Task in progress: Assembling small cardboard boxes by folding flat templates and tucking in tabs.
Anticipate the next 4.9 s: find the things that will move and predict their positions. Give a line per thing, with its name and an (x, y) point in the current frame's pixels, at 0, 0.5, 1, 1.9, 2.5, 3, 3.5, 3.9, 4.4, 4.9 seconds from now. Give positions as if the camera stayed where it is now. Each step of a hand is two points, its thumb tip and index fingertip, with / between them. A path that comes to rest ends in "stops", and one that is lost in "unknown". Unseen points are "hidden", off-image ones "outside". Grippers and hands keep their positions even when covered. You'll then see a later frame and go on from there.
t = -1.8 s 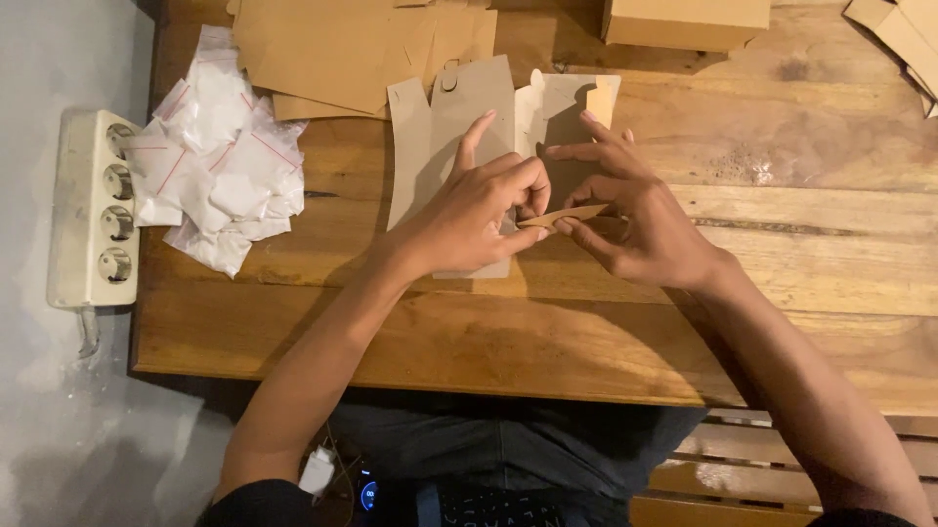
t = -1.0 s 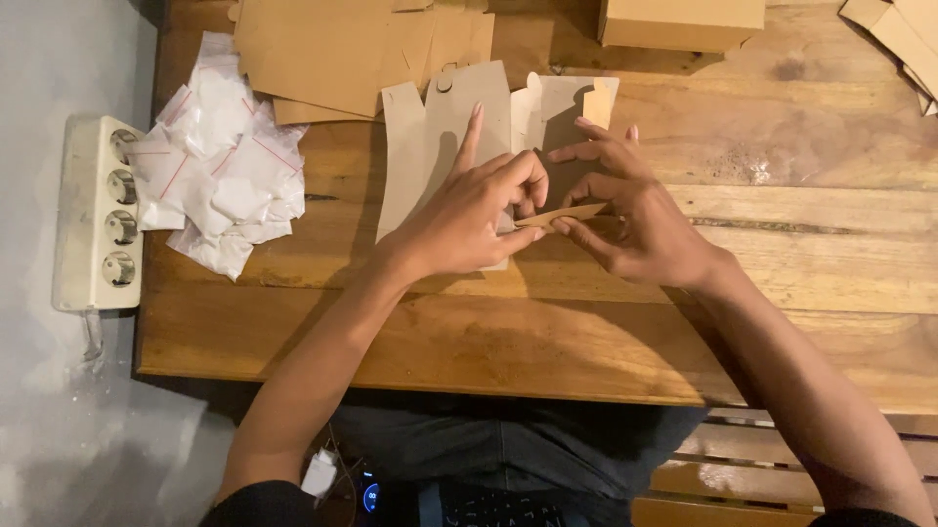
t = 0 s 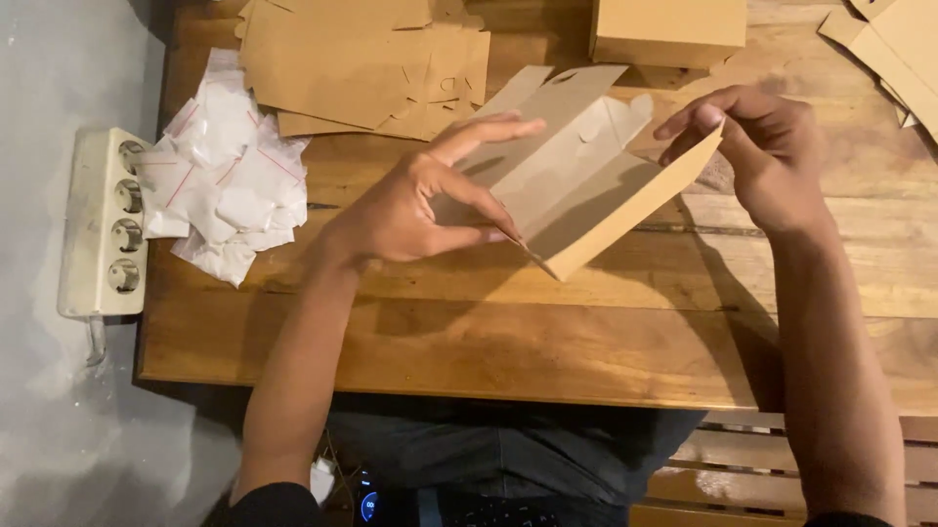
brown cardboard box with hinged lid: (579, 176) (535, 158) (552, 207) (630, 169) (623, 148) (629, 141) stops
left hand: (504, 242)/(520, 233) (427, 213)/(448, 213) (463, 175)/(480, 161) (532, 223)/(548, 198) (542, 217)/(515, 218) (552, 200)/(533, 204) (555, 213)/(527, 208) (561, 220)/(530, 212) (553, 224)/(533, 218) (554, 221)/(527, 221)
right hand: (697, 106)/(673, 132) (651, 218)/(637, 168) (640, 312)/(611, 275) (559, 227)/(565, 223) (580, 190)/(585, 201) (572, 198)/(582, 208) (569, 206)/(563, 201) (563, 216)/(557, 205) stops

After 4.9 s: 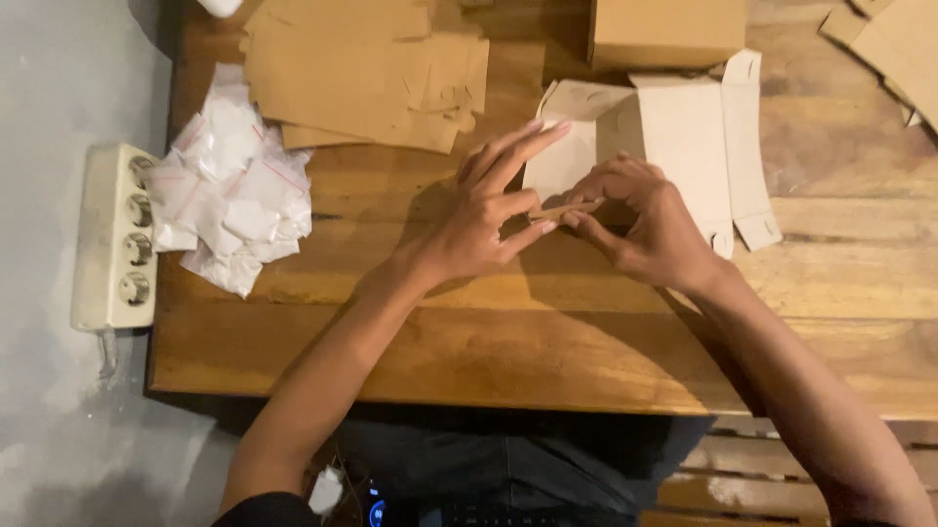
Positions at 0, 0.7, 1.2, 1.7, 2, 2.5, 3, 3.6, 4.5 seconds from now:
brown cardboard box with hinged lid: (627, 143) (612, 141) (596, 150) (595, 162) stops
left hand: (557, 225)/(530, 225) (546, 196)/(518, 198) (537, 184)/(542, 184) (563, 217)/(550, 219) (560, 208)/(543, 224) (566, 215)/(552, 228) (568, 223)/(559, 229) (568, 226)/(559, 222) (566, 232)/(554, 223)
right hand: (559, 219)/(565, 210) (634, 204)/(638, 188) (641, 179)/(643, 171) (595, 232)/(583, 196) (578, 235)/(578, 212) (572, 234)/(581, 225) (577, 245)/(571, 215) (581, 233)/(567, 222) (618, 185)/(591, 182)

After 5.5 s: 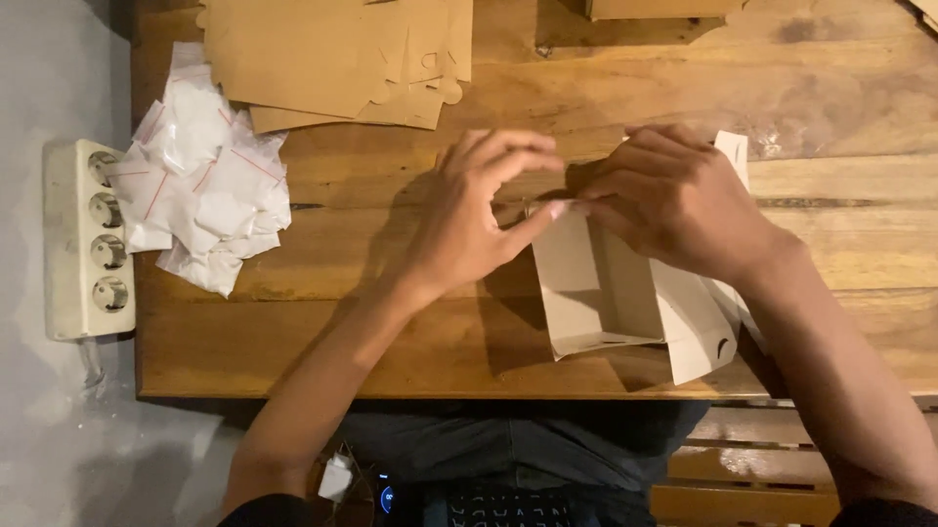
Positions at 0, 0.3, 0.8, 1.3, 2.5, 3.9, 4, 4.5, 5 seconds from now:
brown cardboard box with hinged lid: (630, 278) (626, 286) (598, 305) (595, 190) (567, 83) (503, 129) (504, 121) (502, 122) (494, 160)
left hand: (564, 212)/(556, 168) (553, 230)/(541, 225) (547, 240)/(542, 221) (502, 157)/(493, 161) (512, 136)/(496, 135) (558, 189)/(558, 156) (555, 182)/(556, 159) (544, 175)/(544, 174) (575, 199)/(571, 196)
right hand: (572, 205)/(575, 194) (579, 217)/(582, 205) (563, 237)/(565, 228) (695, 87)/(685, 71) (690, 86)/(676, 59) (615, 137)/(613, 138) (626, 138)/(611, 137) (610, 164)/(616, 150) (586, 184)/(597, 175)

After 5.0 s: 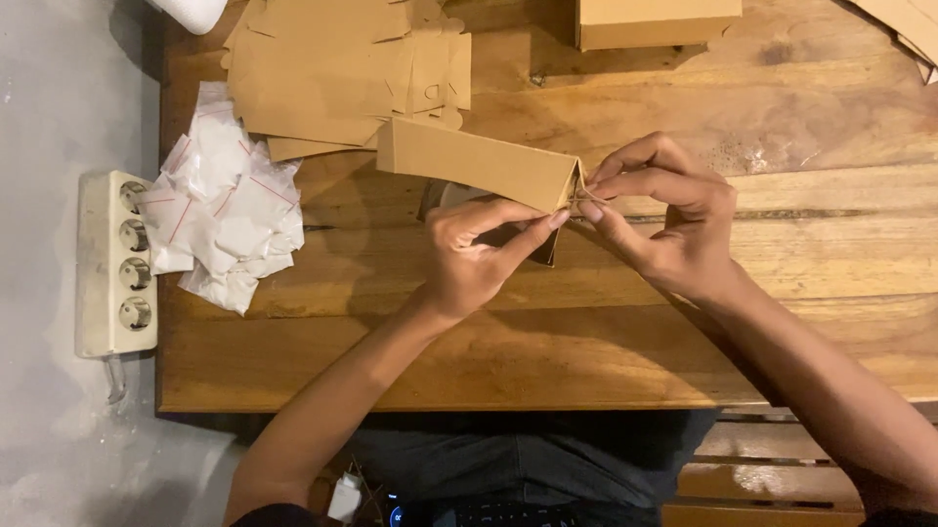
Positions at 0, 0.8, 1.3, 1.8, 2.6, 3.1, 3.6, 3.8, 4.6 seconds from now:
brown cardboard box with hinged lid: (491, 183) (492, 179) (511, 170) (526, 156) (592, 126) (627, 145) (635, 149) (632, 152) (639, 160)
left hand: (566, 217)/(561, 215) (560, 228)/(559, 217) (568, 230)/(555, 219) (569, 224)/(558, 234) (475, 148)/(459, 131) (527, 201)/(521, 193) (549, 211)/(544, 203) (553, 214)/(546, 203) (552, 214)/(554, 206)
right hand: (578, 203)/(586, 194) (567, 210)/(577, 201) (563, 218)/(616, 195) (550, 227)/(606, 187) (703, 85)/(715, 33) (585, 214)/(588, 205) (588, 204)/(589, 215) (582, 207)/(586, 216) (571, 221)/(586, 218)

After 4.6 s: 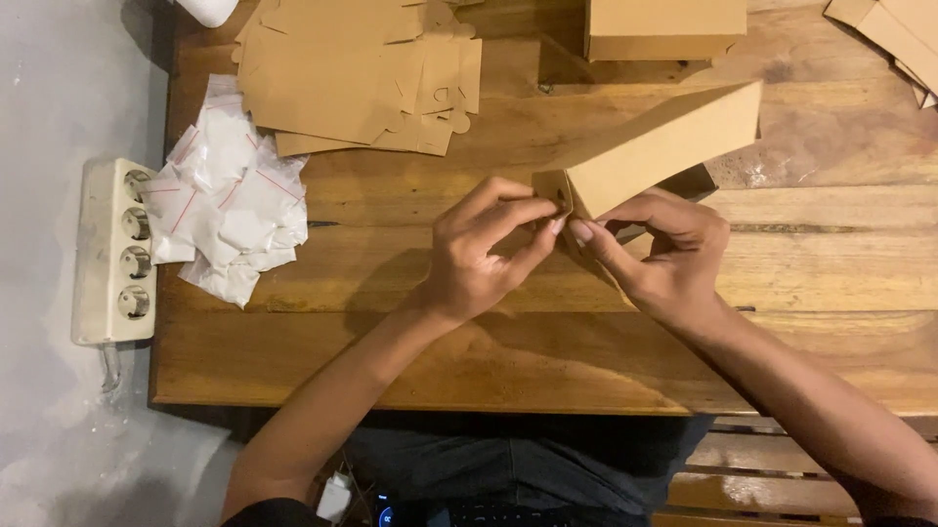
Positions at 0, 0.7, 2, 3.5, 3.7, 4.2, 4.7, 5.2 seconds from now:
brown cardboard box with hinged lid: (645, 168) (635, 183) (484, 150) (520, 187) (520, 186) (606, 57) (589, 53) (530, 75)
small zip bag of white powder: hidden hidden hidden (481, 235) (482, 231) (542, 81) (508, 68) hidden
left hand: (558, 218)/(560, 210) (530, 193)/(533, 193) (342, 132)/(399, 93) (425, 106)/(447, 66) (424, 102)/(452, 69) (511, 187)/(424, 64) (553, 213)/(432, 80) (538, 197)/(483, 99)
right hand: (576, 226)/(590, 223) (548, 243)/(544, 189) (273, 226)/(289, 249) (604, 110)/(586, 102) (584, 139)/(594, 94) (711, 49)/(737, 21) (661, 78)/(695, 26) (573, 165)/(604, 71)

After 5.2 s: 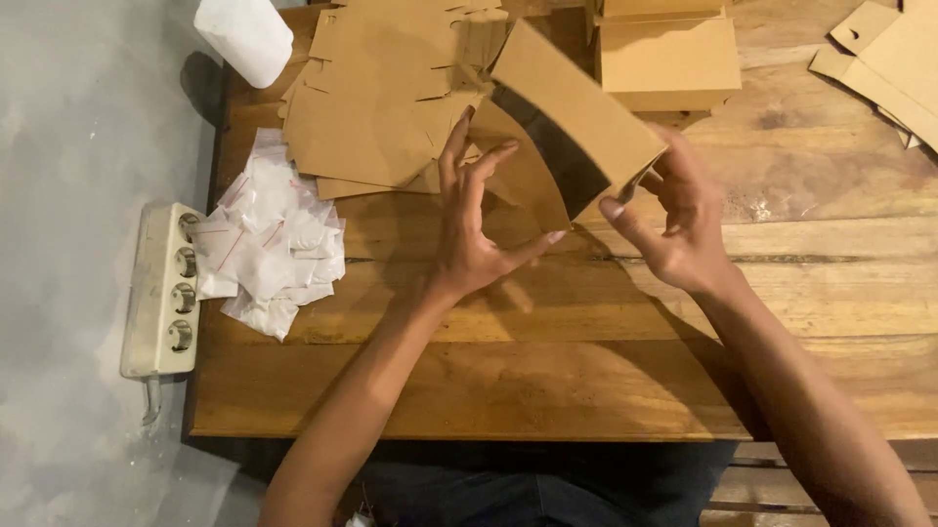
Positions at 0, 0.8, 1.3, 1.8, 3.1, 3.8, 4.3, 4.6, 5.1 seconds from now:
brown cardboard box with hinged lid: (557, 129) (532, 149) (561, 193) (567, 187) (705, 35) stops
flat brown cardboard template: (384, 95) (384, 95) (384, 95) (384, 95) (384, 95) (378, 90) (378, 35) (312, 62) (420, 145)
left hand: (566, 233)/(517, 149) (555, 225)/(497, 147) (518, 215)/(490, 132) (565, 249)/(570, 176) (646, 104)/(648, 10) (427, 152)/(413, 118) (325, 107)/(315, 76) (220, 88)/(186, 57) (351, 124)/(375, 121)
right hand: (597, 204)/(623, 124) (578, 227)/(580, 158) (644, 269)/(625, 156) (565, 231)/(569, 160) (798, 111)/(789, 88) (788, 113)/(779, 90) (792, 112)/(784, 91) (833, 109)/(844, 78) (556, 264)/(588, 180)

